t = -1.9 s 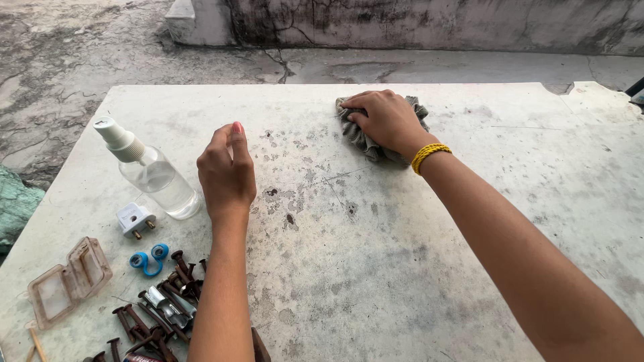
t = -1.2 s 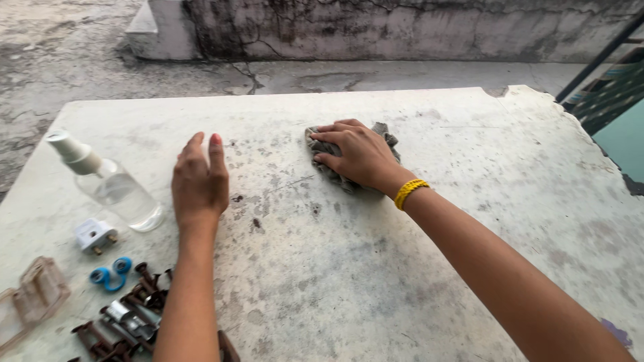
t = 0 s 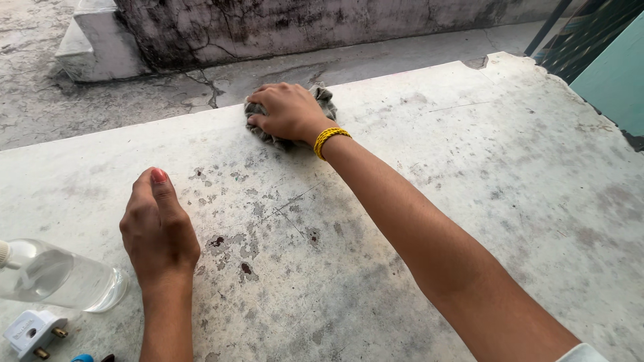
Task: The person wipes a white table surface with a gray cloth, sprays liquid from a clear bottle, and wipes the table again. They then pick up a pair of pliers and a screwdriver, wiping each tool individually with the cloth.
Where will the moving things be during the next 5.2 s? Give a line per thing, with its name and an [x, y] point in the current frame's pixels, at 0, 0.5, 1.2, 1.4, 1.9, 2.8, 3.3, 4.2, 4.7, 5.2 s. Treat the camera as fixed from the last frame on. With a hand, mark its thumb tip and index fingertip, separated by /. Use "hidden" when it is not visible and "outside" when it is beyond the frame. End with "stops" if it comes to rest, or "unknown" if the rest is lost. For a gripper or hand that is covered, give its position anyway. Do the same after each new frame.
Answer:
gray cloth: [289, 116] [298, 174] [318, 118] [281, 119] [227, 141] [278, 234] [303, 158] [315, 173] [298, 125] [235, 122]
left hand: [153, 165]/[157, 173] [159, 172]/[154, 177] [123, 179]/[142, 168] [122, 177]/[142, 167] [123, 178]/[143, 167] [124, 184]/[138, 172] [117, 181]/[141, 171] [157, 184]/[173, 183] [192, 172]/[143, 166] [175, 166]/[128, 165]
right hand: [248, 122]/[249, 104] [260, 196]/[244, 169] [280, 112]/[285, 97] [243, 117]/[249, 107] [186, 151]/[181, 132] [248, 266]/[216, 256] [266, 162]/[254, 150] [275, 183]/[260, 165] [256, 125]/[252, 109] [188, 127]/[189, 115]

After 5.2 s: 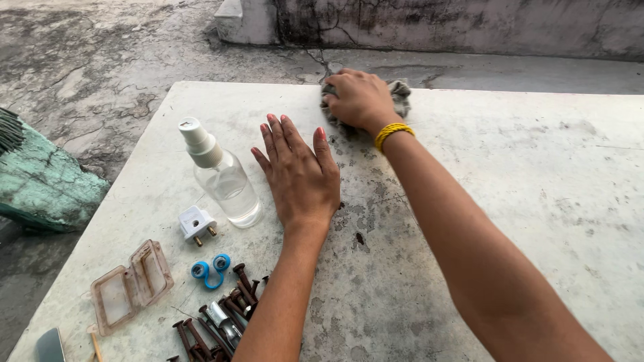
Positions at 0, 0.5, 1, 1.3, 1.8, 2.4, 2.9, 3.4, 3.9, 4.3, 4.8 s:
gray cloth: [364, 105] [345, 130] [377, 203] [385, 264] [375, 217] [349, 140] [356, 120] [445, 116] [457, 177] [453, 154] [427, 117]
left hand: [320, 129]/[277, 117] [303, 125]/[268, 116] [304, 171]/[310, 173] [286, 165]/[305, 188] [292, 152]/[292, 140] [315, 142]/[295, 144] [322, 151]/[300, 153] [321, 150]/[300, 154] [322, 148]/[300, 151] [339, 149]/[302, 143] [334, 154]/[298, 150]
right hand: [324, 98]/[326, 88] [288, 148]/[280, 131] [327, 214]/[317, 203] [347, 285]/[316, 266] [320, 229]/[315, 224] [309, 139]/[301, 127] [320, 112]/[315, 99] [407, 102]/[406, 89] [416, 173]/[403, 149] [414, 141]/[405, 125] [396, 102]/[396, 93]

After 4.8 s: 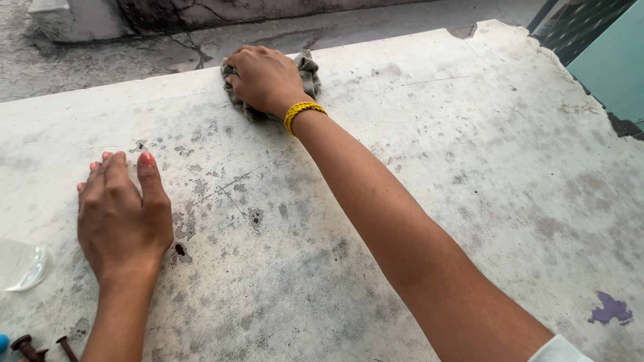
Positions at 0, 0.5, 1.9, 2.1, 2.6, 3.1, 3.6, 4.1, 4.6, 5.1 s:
gray cloth: [270, 86] [281, 114] [377, 276] [378, 273] [348, 231] [292, 181] [233, 188] [240, 309] [414, 333] [379, 186]
left hand: [143, 156]/[116, 159] [157, 172]/[134, 157] [284, 203]/[255, 181] [298, 214]/[262, 186] [266, 190]/[266, 213] [142, 205]/[142, 178] [127, 195]/[143, 192] [168, 209]/[140, 177] [291, 231]/[251, 195] [313, 233]/[267, 196]
right hand: [229, 78]/[229, 67] [240, 123]/[228, 107] [345, 320]/[311, 296] [338, 311]/[308, 288] [298, 249]/[280, 229] [244, 191]/[225, 173] [188, 209]/[164, 197] outside outside [341, 200]/[318, 188]

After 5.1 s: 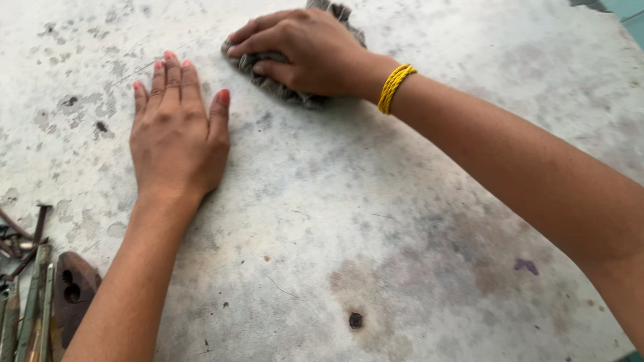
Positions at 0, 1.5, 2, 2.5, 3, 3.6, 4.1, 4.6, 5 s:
gray cloth: [295, 54] [288, 126] [261, 131] [232, 96] [277, 206] [407, 56] [364, 7] [341, 83] [502, 88]
left hand: [223, 93]/[182, 64] [198, 116]/[189, 99] [152, 112]/[142, 95] [144, 102]/[129, 86] [177, 112]/[193, 117] [276, 62]/[257, 37] [281, 65]/[264, 45] [290, 68]/[253, 42] [287, 65]/[258, 60]
right hand: [257, 68]/[232, 54] [245, 155]/[227, 147] [218, 156]/[190, 141] [173, 110]/[167, 107] [251, 250]/[216, 250] [374, 63]/[353, 53] [326, 9]/outside [304, 105]/[291, 97] [462, 100]/[442, 82]

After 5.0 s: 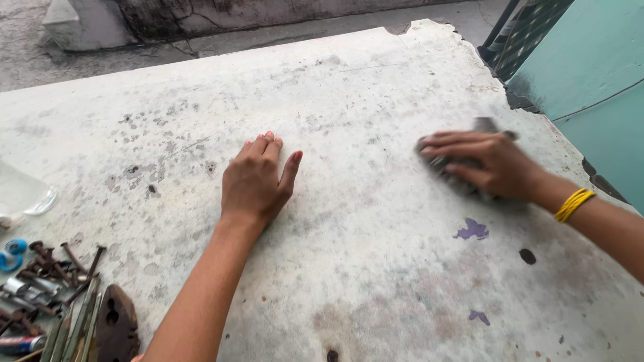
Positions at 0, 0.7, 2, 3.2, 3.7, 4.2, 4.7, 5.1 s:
gray cloth: [470, 161] [370, 148] [504, 111] [492, 200] outside [599, 283] [495, 325] [630, 268]
left hand: [298, 148]/[276, 143] [297, 149]/[279, 141] [435, 201]/[394, 117] [436, 202]/[437, 201] [462, 251]/[454, 252] [422, 238]/[412, 234] [384, 299]/[366, 298] [397, 311]/[394, 304]
right hand: [440, 170]/[422, 156] [338, 160]/[321, 141] [474, 102]/[468, 90] [455, 200]/[444, 183] [604, 222]/[598, 204] [548, 264]/[545, 231] [460, 330]/[439, 305] [584, 251]/[579, 224]

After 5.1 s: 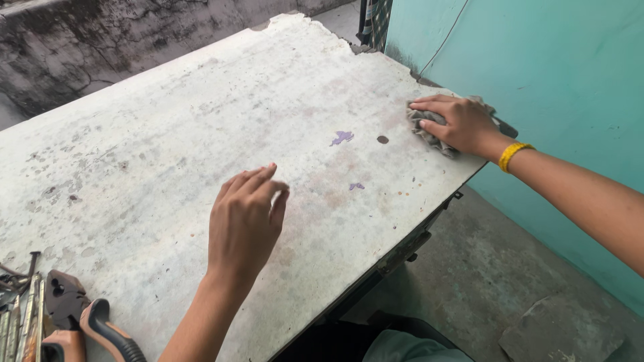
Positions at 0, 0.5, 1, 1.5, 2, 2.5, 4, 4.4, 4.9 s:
gray cloth: [450, 125] [401, 153] [292, 197] [162, 216] [154, 228] [254, 196] [288, 94] stops
clear spray bottle: hidden outside outside outside outside outside outside [192, 117] [307, 104]
left hand: [284, 190]/[282, 188] [231, 206]/[195, 194] [173, 204]/[142, 202] [120, 167]/[108, 191] [112, 173]/[117, 211] [119, 180]/[119, 211] [39, 153]/outside [233, 130]/[191, 114] [221, 174]/[212, 173]
right hand: [421, 126]/[414, 110] [370, 164]/[354, 140] [269, 219]/[247, 199] [138, 248]/[116, 235] [155, 259]/[128, 269] [256, 224]/[226, 231] [175, 145]/[155, 129] [199, 114]/[185, 91] [294, 82]/[276, 38]

